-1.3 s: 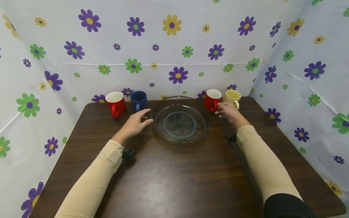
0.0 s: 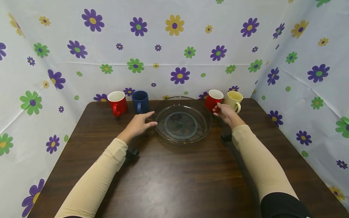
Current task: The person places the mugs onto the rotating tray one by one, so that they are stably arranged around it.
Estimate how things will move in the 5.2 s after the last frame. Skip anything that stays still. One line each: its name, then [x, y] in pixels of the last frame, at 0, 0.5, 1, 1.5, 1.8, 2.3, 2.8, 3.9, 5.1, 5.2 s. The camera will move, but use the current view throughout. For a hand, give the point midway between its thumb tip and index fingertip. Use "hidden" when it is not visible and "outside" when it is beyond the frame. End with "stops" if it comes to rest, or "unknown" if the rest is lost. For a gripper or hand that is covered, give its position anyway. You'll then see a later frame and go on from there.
red mug with white interior: [214, 100] [216, 96] [215, 91] [214, 90] [210, 90] [203, 93] [196, 95] [183, 102] [181, 105] [181, 105]
right hand: [216, 105] [221, 102] [223, 96] [223, 95] [221, 95] [216, 97] [209, 97] [194, 104] [191, 103] [191, 103]

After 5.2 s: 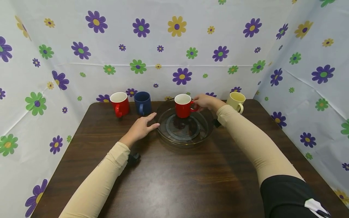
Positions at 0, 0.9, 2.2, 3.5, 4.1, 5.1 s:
pale yellow mug: [236, 102] [236, 102] [236, 102] [235, 102] [235, 99] [230, 93]
right hand: [193, 104] [193, 102] [244, 107] [239, 106] [240, 104] [236, 98]

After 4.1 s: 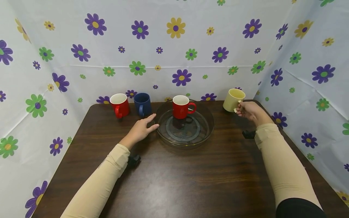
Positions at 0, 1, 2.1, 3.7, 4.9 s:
pale yellow mug: [234, 100] [229, 94] [217, 96] [197, 113] [196, 115]
right hand: [239, 104] [236, 99] [227, 101] [204, 117] [202, 123]

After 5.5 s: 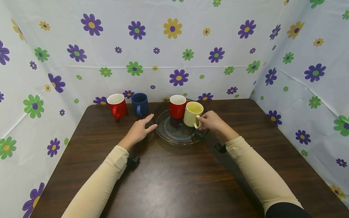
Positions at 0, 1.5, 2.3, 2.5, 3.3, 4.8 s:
right hand: [198, 122] [202, 118] [207, 122] [207, 122] unknown

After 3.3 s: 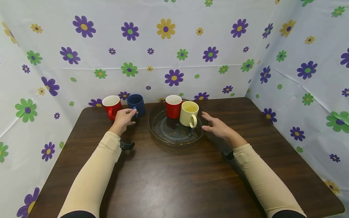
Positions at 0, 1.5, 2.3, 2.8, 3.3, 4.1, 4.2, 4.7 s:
dark blue mug: [136, 105] [138, 99] [147, 102] [155, 105] [164, 112] [177, 120] [178, 122] [182, 126]
left hand: [134, 110] [131, 107] [137, 110] [143, 113] [151, 118] [164, 125] [165, 126] [170, 129]

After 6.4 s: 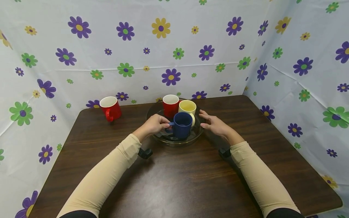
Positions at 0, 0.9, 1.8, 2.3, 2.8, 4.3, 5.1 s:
red mug with white interior: [171, 105] [169, 107] [162, 109] [161, 111] [159, 113] [157, 118] [157, 118]
pale yellow mug: [188, 110] [186, 108] [181, 107] [178, 107] [175, 107] [171, 108] [171, 108]
dark blue mug: [182, 125] [184, 124] [186, 122] [187, 120] [187, 118] [186, 115] [186, 115]
left hand: [170, 127] [157, 116] [149, 124] [151, 129] [151, 132] [147, 126] [107, 113]

